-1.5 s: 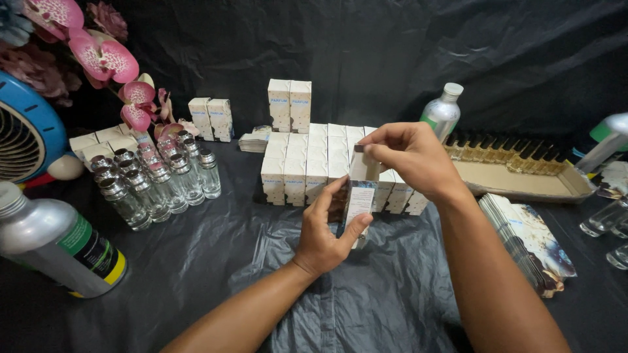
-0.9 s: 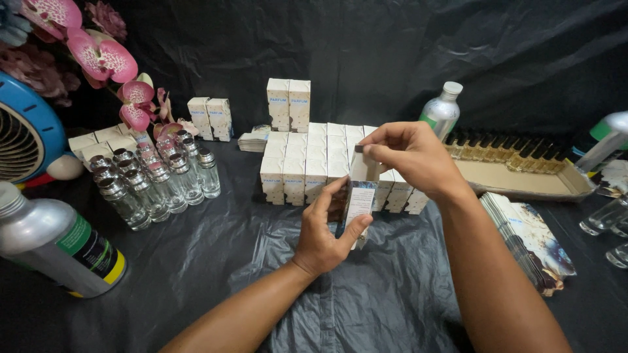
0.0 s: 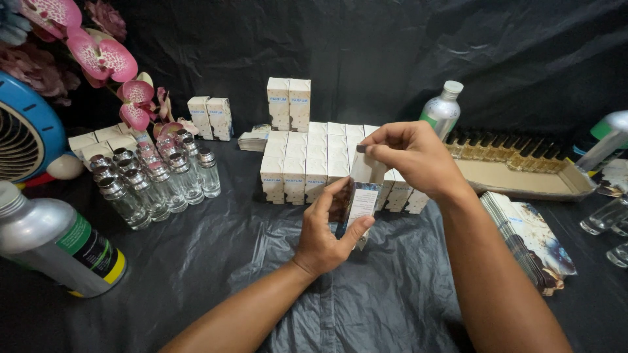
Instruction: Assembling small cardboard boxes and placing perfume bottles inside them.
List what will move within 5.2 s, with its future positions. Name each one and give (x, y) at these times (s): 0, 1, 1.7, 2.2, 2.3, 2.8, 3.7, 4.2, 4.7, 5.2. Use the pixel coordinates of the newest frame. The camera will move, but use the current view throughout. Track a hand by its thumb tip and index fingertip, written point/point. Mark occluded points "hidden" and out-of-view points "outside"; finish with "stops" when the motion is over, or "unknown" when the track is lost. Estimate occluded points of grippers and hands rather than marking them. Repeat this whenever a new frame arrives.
small printed perfume box: (363, 197) (364, 197) (369, 197) (352, 183) (352, 184) (356, 195) (352, 192) (341, 177) (388, 178) (468, 197)
left hand: (371, 219)/(349, 178) (370, 220)/(350, 179) (372, 218)/(350, 173) (362, 192)/(336, 141) (363, 192)/(340, 140) (364, 198)/(360, 163) (361, 194)/(347, 150) (342, 166)/(316, 151) (381, 215)/(371, 182) (476, 224)/(458, 195)
right hand: (368, 151)/(362, 148) (361, 155)/(358, 151) (368, 152)/(359, 145) (366, 149)/(361, 143) (364, 151)/(353, 146) (371, 131)/(359, 131) (356, 157)/(358, 156) (357, 202)/(350, 141) (385, 186)/(402, 90) (490, 158)/(488, 138)

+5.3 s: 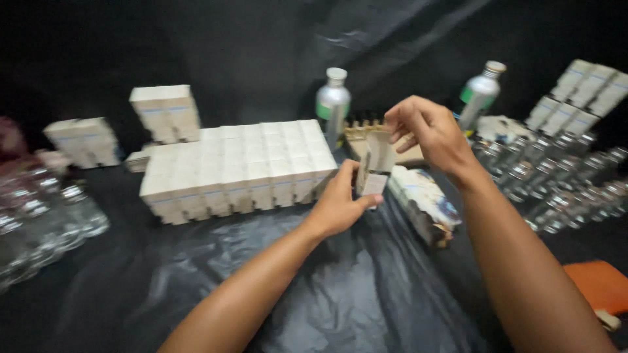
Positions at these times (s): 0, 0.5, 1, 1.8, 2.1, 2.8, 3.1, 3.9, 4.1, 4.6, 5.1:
small printed perfume box: (375, 174) (377, 166) (384, 164) (332, 185) (278, 197) (258, 217) (252, 218) (255, 220) (256, 220) stops
small amber perfume bottle with black cap: (407, 129) (407, 129) (411, 129) (349, 107) (273, 177) hidden hidden hidden hidden hidden hidden
left hand: (381, 196)/(365, 172) (385, 181)/(372, 157) (391, 179)/(380, 158) (340, 206)/(327, 183) (292, 218)/(273, 191) (271, 232)/(253, 209) (263, 229)/(232, 187) (265, 230)/(247, 192) (265, 230)/(250, 194) (264, 231)/(265, 205) (266, 233)/(266, 205)
right hand: (400, 105)/(387, 118) (417, 129)/(412, 118) (415, 130)/(410, 124) (361, 91)/(360, 79) (279, 163)/(267, 154) (249, 207)/(247, 206) (256, 169)/(261, 169) (261, 193)/(254, 183) (260, 205)/(258, 183) (247, 164)/(242, 178) (246, 182)/(247, 179)

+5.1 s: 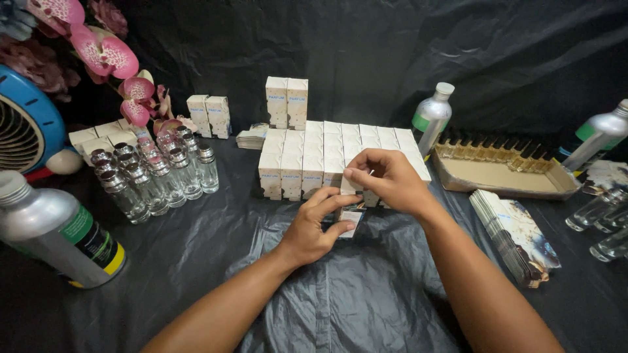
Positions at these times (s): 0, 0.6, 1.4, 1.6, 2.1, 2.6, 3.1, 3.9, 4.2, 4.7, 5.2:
left hand: (354, 224)/(360, 198) (354, 223)/(359, 200) (352, 220)/(357, 197) (352, 220)/(356, 197) (351, 220)/(357, 197) (353, 220)/(358, 196) (352, 220)/(358, 196) (350, 221)/(355, 195) (349, 219)/(335, 193) stops
right hand: (345, 173)/(345, 171) (353, 174)/(350, 171) (345, 174)/(344, 171) (355, 173)/(347, 168) (353, 172)/(347, 169) (352, 172)/(347, 170) (354, 171)/(348, 169) (352, 187)/(346, 174) (349, 197)/(349, 190) (345, 207)/(349, 198) (351, 209)/(343, 201)

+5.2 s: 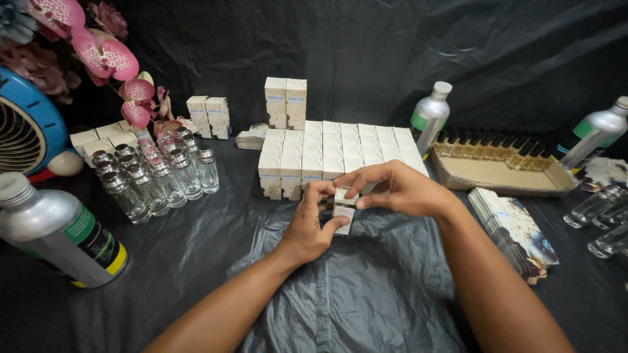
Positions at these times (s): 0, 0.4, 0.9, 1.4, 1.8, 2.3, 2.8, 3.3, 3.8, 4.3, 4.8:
small printed perfume box: (343, 211) (344, 210) (345, 211) (350, 197) (344, 119) (317, 106) (314, 107) stops
left hand: (347, 217)/(332, 195) (347, 217)/(336, 196) (358, 232)/(338, 197) (348, 207)/(333, 172) (302, 117)/(303, 109) (305, 101)/(306, 85) (309, 100)/(309, 87) (308, 94)/(310, 85) (384, 105)/(377, 99) (498, 202)/(488, 192) (505, 230)/(502, 226)
right hand: (352, 207)/(343, 200) (355, 219)/(344, 207) (364, 218)/(360, 198) (357, 197)/(353, 177) (354, 118)/(354, 97) (323, 99)/(318, 84) (320, 100)/(316, 86) (322, 93)/(316, 80) (392, 101)/(388, 97) (514, 203)/(514, 201) (507, 234)/(527, 232)

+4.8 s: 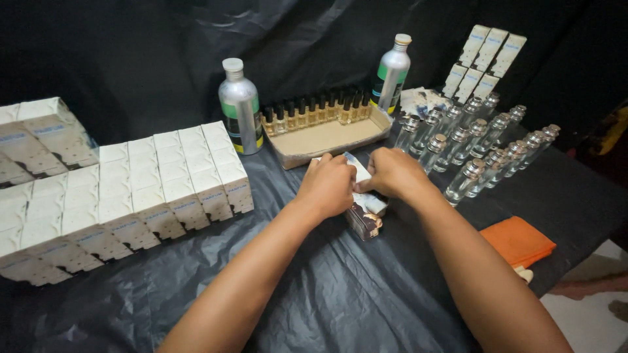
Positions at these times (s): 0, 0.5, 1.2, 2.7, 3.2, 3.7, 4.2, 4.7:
printed perfume carton: (363, 183) (353, 160) (186, 169) (149, 190) (154, 192) (146, 188) (140, 188) (172, 215)
left hand: (354, 187)/(352, 184) (368, 130)/(336, 141) (208, 150)/(199, 136) (164, 170)/(164, 146) (173, 171)/(175, 149) (158, 167)/(157, 145) (151, 165)/(151, 144) (81, 147)/(40, 128)
right hand: (355, 191)/(371, 181) (361, 160)/(344, 121) (215, 140)/(226, 128) (189, 178)/(198, 167) (186, 161)/(196, 156) (193, 200)/(200, 190) (186, 200)/(193, 188) (199, 188)/(185, 151)

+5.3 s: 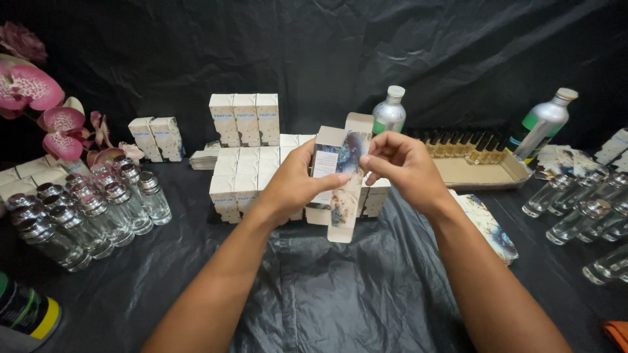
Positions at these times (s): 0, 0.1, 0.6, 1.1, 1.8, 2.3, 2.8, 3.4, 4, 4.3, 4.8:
printed perfume carton: (339, 177) (339, 178) (333, 175) (330, 174) (334, 177) (328, 174) (330, 175) (341, 179) (378, 182) (400, 186) (402, 195)
left hand: (353, 177)/(345, 156) (349, 171)/(343, 161) (343, 151)/(341, 159) (336, 149)/(337, 160) (342, 153)/(339, 163) (335, 148)/(335, 160) (339, 153)/(335, 162) (349, 174)/(343, 158) (387, 186)/(373, 158) (411, 191)/(385, 140) (412, 209)/(397, 153)
right hand: (360, 158)/(365, 152) (359, 157)/(363, 153) (347, 191)/(354, 186) (345, 197)/(351, 190) (348, 197)/(356, 192) (344, 194)/(349, 190) (345, 177)/(350, 178) (355, 180)/(350, 177) (408, 133)/(397, 132) (427, 148)/(421, 137) (421, 162)/(410, 145)

